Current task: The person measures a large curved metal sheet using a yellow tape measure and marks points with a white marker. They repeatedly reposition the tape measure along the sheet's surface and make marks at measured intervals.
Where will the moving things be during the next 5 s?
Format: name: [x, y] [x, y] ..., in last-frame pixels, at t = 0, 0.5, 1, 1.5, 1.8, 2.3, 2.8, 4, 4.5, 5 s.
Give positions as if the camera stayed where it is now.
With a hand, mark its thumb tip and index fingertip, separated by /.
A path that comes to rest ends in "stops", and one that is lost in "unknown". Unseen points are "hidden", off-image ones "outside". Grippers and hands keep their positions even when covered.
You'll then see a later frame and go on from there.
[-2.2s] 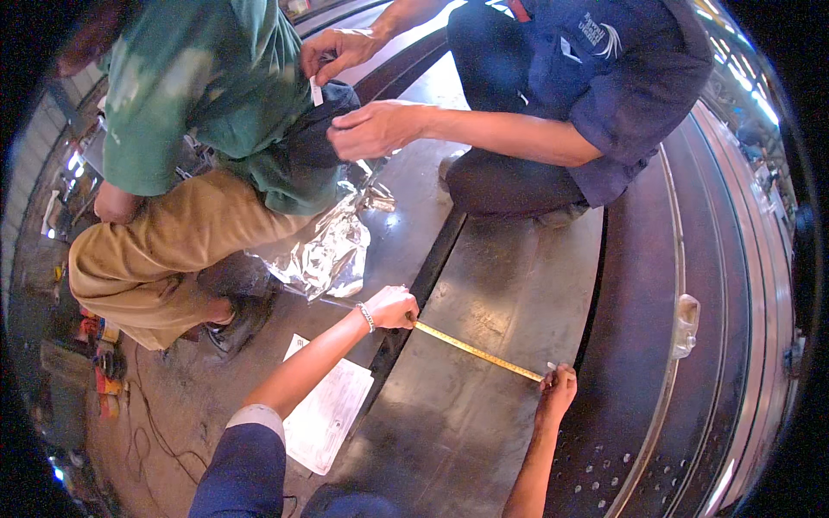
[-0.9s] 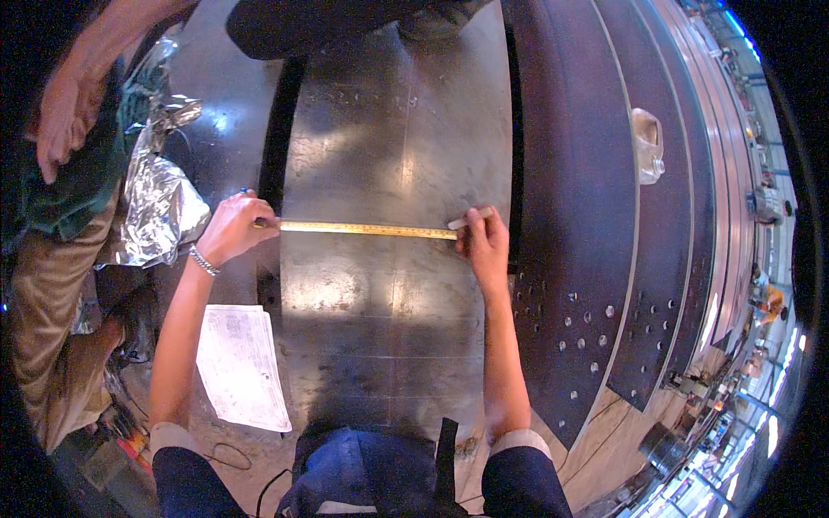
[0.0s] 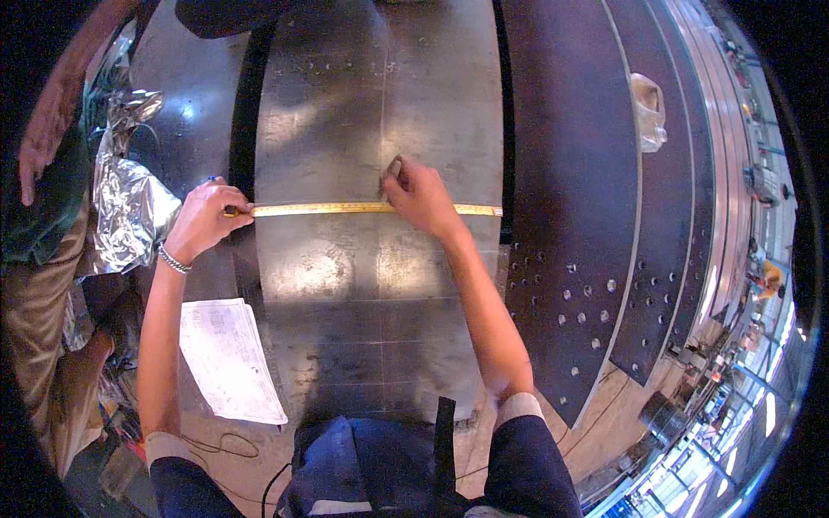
yellow tape measure: [365, 207] [356, 207] [356, 206] [355, 205] [358, 207] [357, 205] [357, 205] [364, 204] [368, 206] [317, 250]
white chalk marker: [391, 172] [395, 173] [399, 173] [394, 171] [391, 161] [405, 172] [401, 179] [510, 245] [573, 307] [621, 373]
left hand: [247, 221]/[247, 211] [249, 220]/[246, 210] [251, 220]/[246, 211] [252, 219]/[247, 210] [252, 218]/[248, 210] [252, 220]/[249, 210] [252, 218]/[248, 210] [252, 217]/[249, 209] [256, 222]/[250, 206] [289, 296]/[280, 272]
right hand: [386, 177]/[393, 175] [388, 177]/[396, 179] [390, 176]/[398, 180] [388, 176]/[395, 176] [389, 164]/[397, 162] [396, 173]/[405, 175] [392, 175]/[404, 178] [506, 237]/[506, 241] [592, 295]/[579, 294] [632, 373]/[624, 364]

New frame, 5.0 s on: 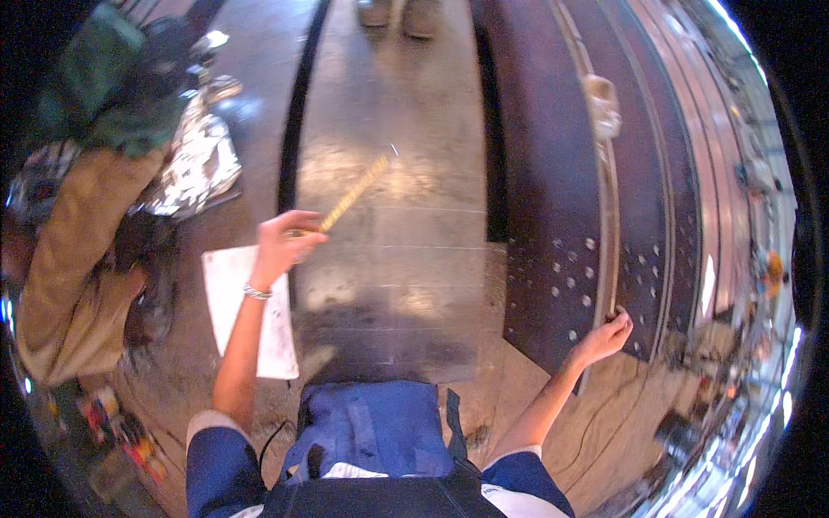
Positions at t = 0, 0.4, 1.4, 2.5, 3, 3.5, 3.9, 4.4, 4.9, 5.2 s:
yellow tape measure: [345, 205] [391, 347] [385, 358] [410, 382] [429, 375] [385, 363] [371, 365] [383, 374] [383, 379] [393, 377]
white chalk marker: [614, 316] [433, 337] [497, 345] [440, 379] [364, 335] [296, 291] [390, 363] [432, 349] [471, 334] [513, 340]
white paper drawings: [259, 315] [259, 315] [259, 315] [259, 315] [253, 306] [240, 288] stops
left hand: [319, 239]/[313, 222] [373, 357]/[368, 347] [308, 370]/[306, 362] [355, 384]/[348, 380] [355, 394]/[350, 385] [341, 382]/[335, 376] [335, 381]/[328, 374] [338, 387]/[333, 377] [321, 388]/[317, 380] [317, 388]/[315, 380]
right hand: [624, 312]/[616, 309] [419, 328]/[423, 336] [485, 340]/[488, 343] [426, 367]/[429, 364] [296, 335]/[316, 332] [289, 297]/[299, 288] [379, 367]/[379, 357] [390, 378]/[387, 367] [471, 333]/[467, 330] [513, 338]/[513, 336]

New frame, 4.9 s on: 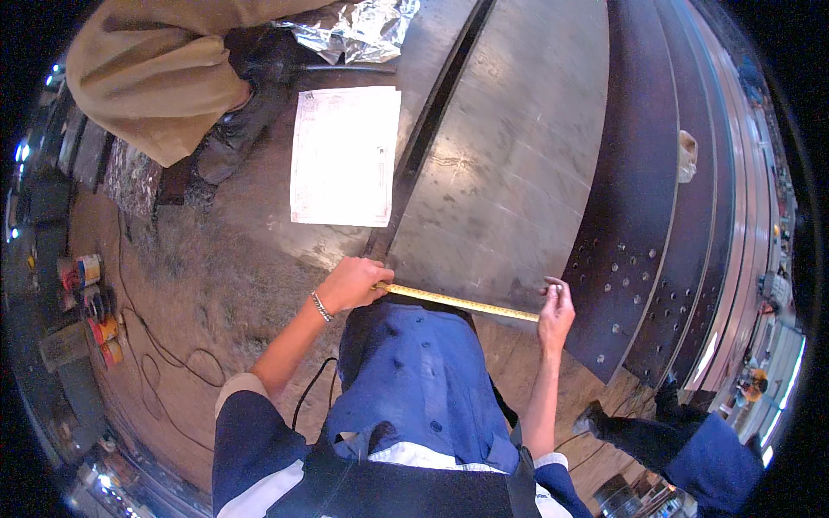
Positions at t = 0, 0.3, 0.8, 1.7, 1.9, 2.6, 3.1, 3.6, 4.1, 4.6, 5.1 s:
white chalk marker: [551, 287] [569, 314] [555, 327] stops
right hand: [552, 286]/[546, 283] [572, 312]/[569, 311] [552, 321]/[553, 322] stops

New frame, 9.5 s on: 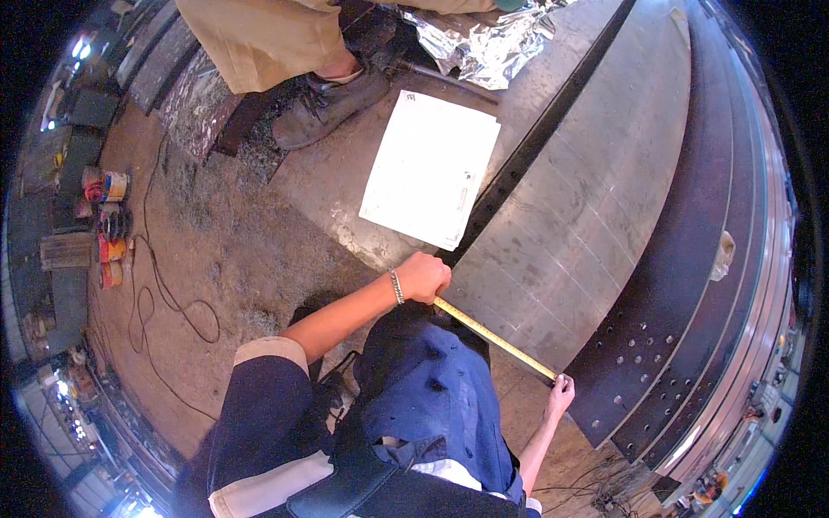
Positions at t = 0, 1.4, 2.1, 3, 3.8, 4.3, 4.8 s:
yellow tape measure: [494, 338] [499, 335] [490, 332] [496, 321] stops
left hand: [427, 299]/[431, 294] [435, 289]/[440, 287] [423, 292]/[428, 287] [429, 276]/[431, 269] stops
right hand: [561, 375]/[558, 377] [565, 373]/[562, 375] [561, 372]/[559, 373] [554, 363]/[552, 363] stops

